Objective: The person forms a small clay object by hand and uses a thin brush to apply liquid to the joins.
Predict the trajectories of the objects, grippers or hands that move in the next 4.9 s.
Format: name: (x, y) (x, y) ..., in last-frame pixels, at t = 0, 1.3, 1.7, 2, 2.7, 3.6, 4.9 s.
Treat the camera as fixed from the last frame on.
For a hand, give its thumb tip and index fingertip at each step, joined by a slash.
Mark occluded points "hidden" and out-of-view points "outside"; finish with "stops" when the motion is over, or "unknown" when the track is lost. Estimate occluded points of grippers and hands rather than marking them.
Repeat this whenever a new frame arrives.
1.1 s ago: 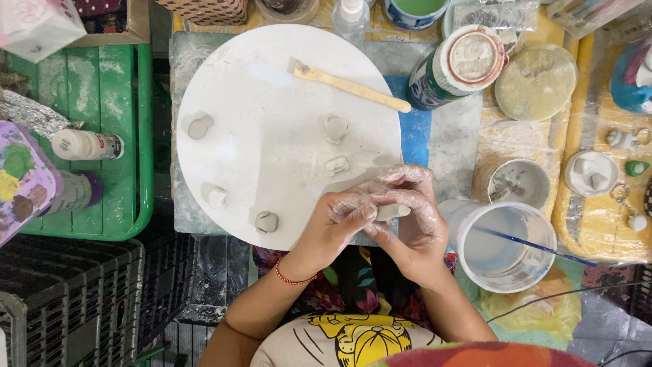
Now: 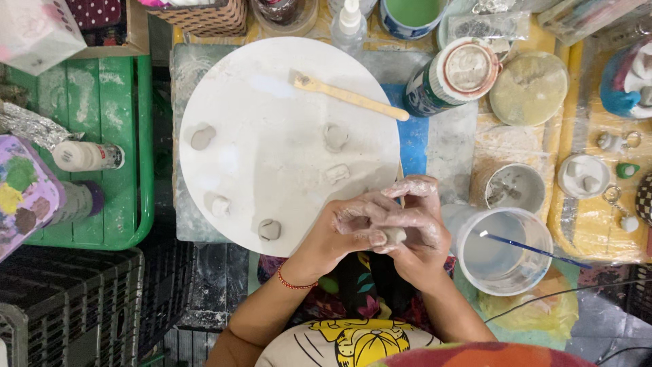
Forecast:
small elongated gray clay piece: (392, 236) (386, 218) (391, 219) (391, 223) (385, 269) (383, 290) (385, 257)
left hand: (381, 238)/(391, 228) (363, 221)/(389, 213) (366, 229)/(395, 223) (386, 245)/(370, 199) (370, 297)/(365, 243) (369, 314)/(375, 273) (368, 295)/(375, 235)
right hand: (369, 240)/(381, 219) (382, 226)/(387, 210) (394, 227)/(390, 213) (405, 227)/(393, 212) (400, 272)/(380, 262) (404, 286)/(366, 250) (391, 267)/(384, 247)

